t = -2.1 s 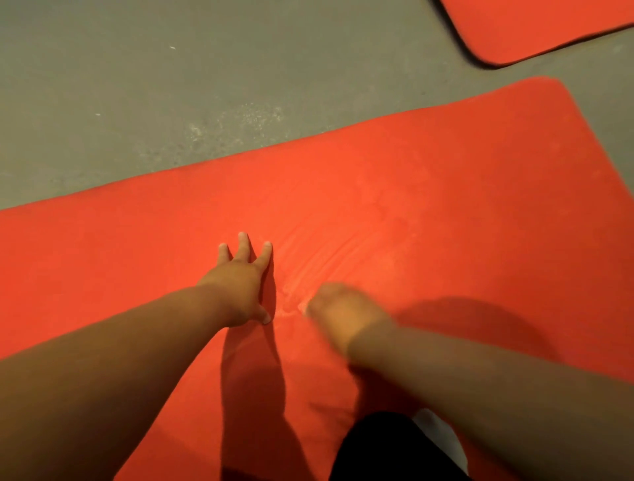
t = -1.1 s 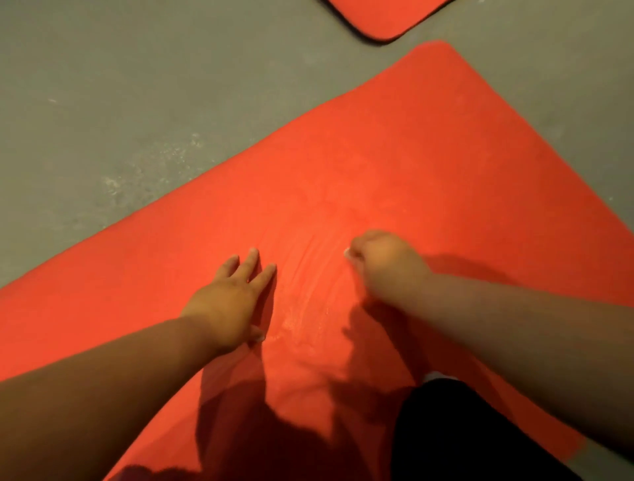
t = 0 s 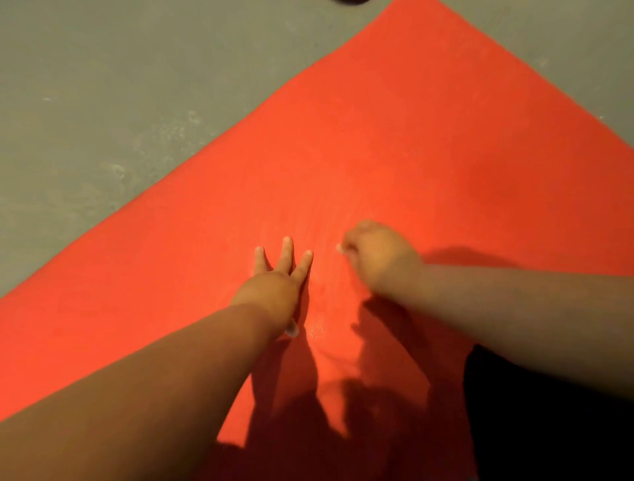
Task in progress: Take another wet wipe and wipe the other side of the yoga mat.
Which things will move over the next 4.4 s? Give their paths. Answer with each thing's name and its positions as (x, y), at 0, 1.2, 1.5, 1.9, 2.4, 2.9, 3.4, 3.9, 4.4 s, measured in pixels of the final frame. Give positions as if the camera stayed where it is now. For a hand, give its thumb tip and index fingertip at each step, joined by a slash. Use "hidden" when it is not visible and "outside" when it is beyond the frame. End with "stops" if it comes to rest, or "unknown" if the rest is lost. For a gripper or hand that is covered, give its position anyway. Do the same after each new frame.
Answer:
small crumpled white wet wipe: (341, 248) (385, 382) (421, 317) (467, 272) (489, 300) (501, 339) (521, 377) (546, 335) (558, 319)
left hand: (291, 329)/(307, 248) (327, 379)/(330, 287) (331, 396)/(337, 304) (325, 393)/(330, 301) (348, 405)/(350, 321) (375, 440)/(367, 351) (406, 393)/(421, 326) (456, 339)/(451, 273) (482, 335)/(486, 253)
right hand: (349, 243)/(350, 245) (390, 374)/(380, 368) (430, 315)/(426, 309) (480, 270)/(480, 269) (498, 298)/(500, 296) (508, 337)/(508, 330) (532, 370)/(524, 365) (556, 332)/(547, 325) (573, 315)/(563, 309)

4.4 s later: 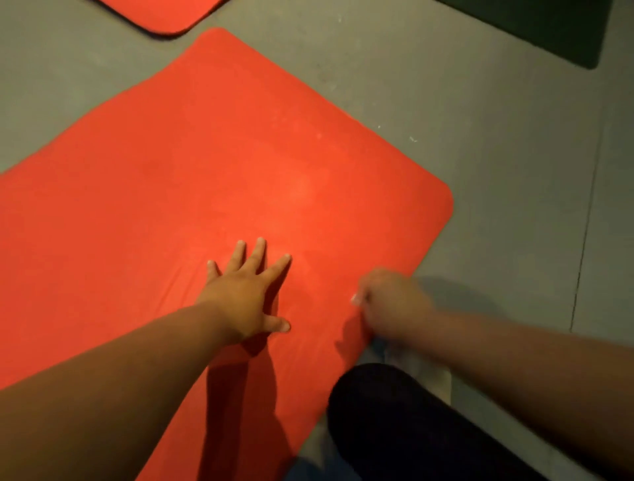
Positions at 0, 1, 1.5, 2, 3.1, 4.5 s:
small crumpled white wet wipe: (357, 299) (297, 312) (238, 304) (224, 290) (211, 208) (61, 156)
left hand: (288, 327)/(287, 250) (256, 297)/(237, 230) (197, 269)/(180, 206) (171, 271)/(177, 203) (204, 212)/(203, 221) (53, 150)/(54, 157)
right hand: (364, 292)/(362, 288) (297, 301)/(292, 298) (232, 300)/(241, 297) (225, 285)/(229, 287) (274, 208)/(257, 196) (173, 160)/(158, 130)

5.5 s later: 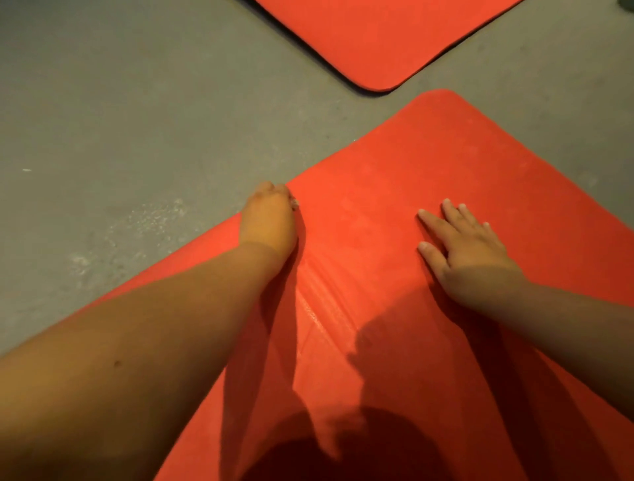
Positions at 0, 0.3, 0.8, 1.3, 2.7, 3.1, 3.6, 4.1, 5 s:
small crumpled white wet wipe: (295, 204) (330, 225) (354, 212) (348, 182) (381, 159) (356, 142) (351, 178) (379, 217) (461, 257)
left hand: (287, 199)/(284, 201) (324, 224)/(322, 225) (347, 209)/(347, 210) (345, 176)/(340, 179) (286, 258)/(265, 188) (286, 255)/(267, 184) (285, 256)/(268, 183) (305, 310)/(309, 242) (352, 439)/(360, 339)
right hand: (418, 245)/(418, 208) (431, 253)/(428, 217) (432, 252)/(428, 223) (436, 250)/(428, 220) (382, 159)/(386, 162) (363, 141)/(362, 141) (357, 173)/(357, 174) (384, 214)/(384, 215) (472, 260)/(468, 258)

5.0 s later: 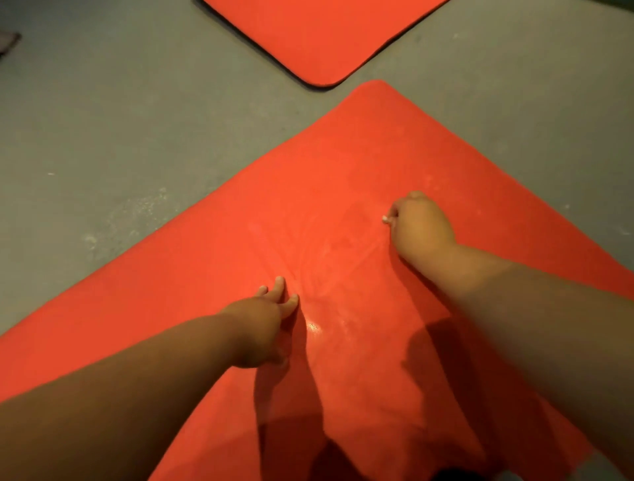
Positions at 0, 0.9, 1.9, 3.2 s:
small crumpled white wet wipe: (386, 219) (351, 220) (383, 283) (414, 423)
left hand: (287, 357)/(300, 286) (289, 364)/(303, 294) (325, 348)/(298, 282) (333, 354)/(313, 288)
right hand: (393, 220)/(394, 220) (354, 222)/(357, 222) (389, 282)/(387, 282) (425, 440)/(419, 439)

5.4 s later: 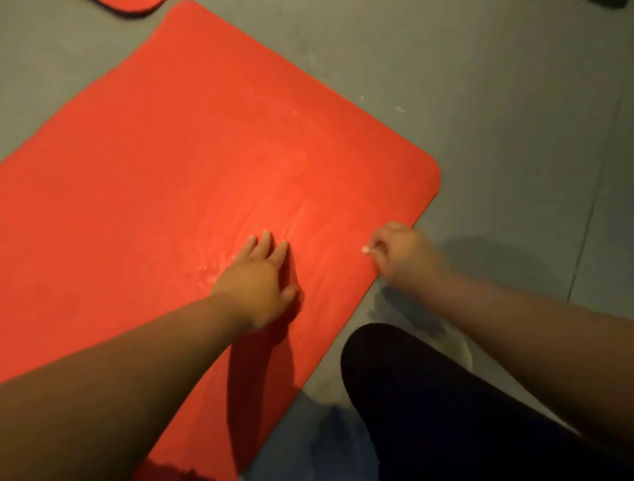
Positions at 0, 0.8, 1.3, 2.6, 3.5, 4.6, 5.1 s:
small crumpled white wet wipe: (367, 249) (352, 287) (414, 157) (386, 212) (319, 219) (344, 112) (327, 106)
left hand: (298, 286)/(285, 236) (333, 235)/(328, 182) (334, 233)/(328, 178) (295, 215)/(319, 155) (296, 216)/(312, 157) (255, 195)/(249, 136) (231, 169)/(235, 128)
right hand: (375, 250)/(368, 255) (357, 284)/(352, 283) (418, 152)/(416, 155) (391, 210)/(390, 219) (325, 216)/(325, 222) (344, 107)/(349, 113) (328, 101)/(334, 108)

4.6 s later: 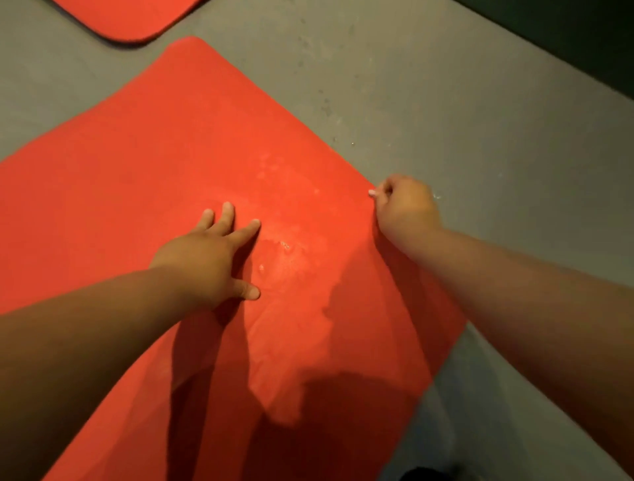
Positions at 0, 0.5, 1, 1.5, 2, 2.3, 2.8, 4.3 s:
small crumpled white wet wipe: (372, 193) (354, 185) (341, 172) (329, 159) (312, 155) (278, 174) (283, 153) (269, 105)
left hand: (260, 294)/(258, 214) (232, 257)/(242, 203) (222, 254)/(208, 190) (192, 242)/(174, 180) (193, 241)/(167, 175) (195, 240)/(168, 174) (194, 240)/(167, 173) (145, 223)/(119, 141)
right hand: (374, 189)/(378, 195) (356, 180)/(360, 186) (344, 168)/(349, 171) (335, 153)/(341, 159) (322, 146)/(322, 151) (284, 174)/(286, 178) (288, 152)/(289, 155) (276, 100)/(278, 105)

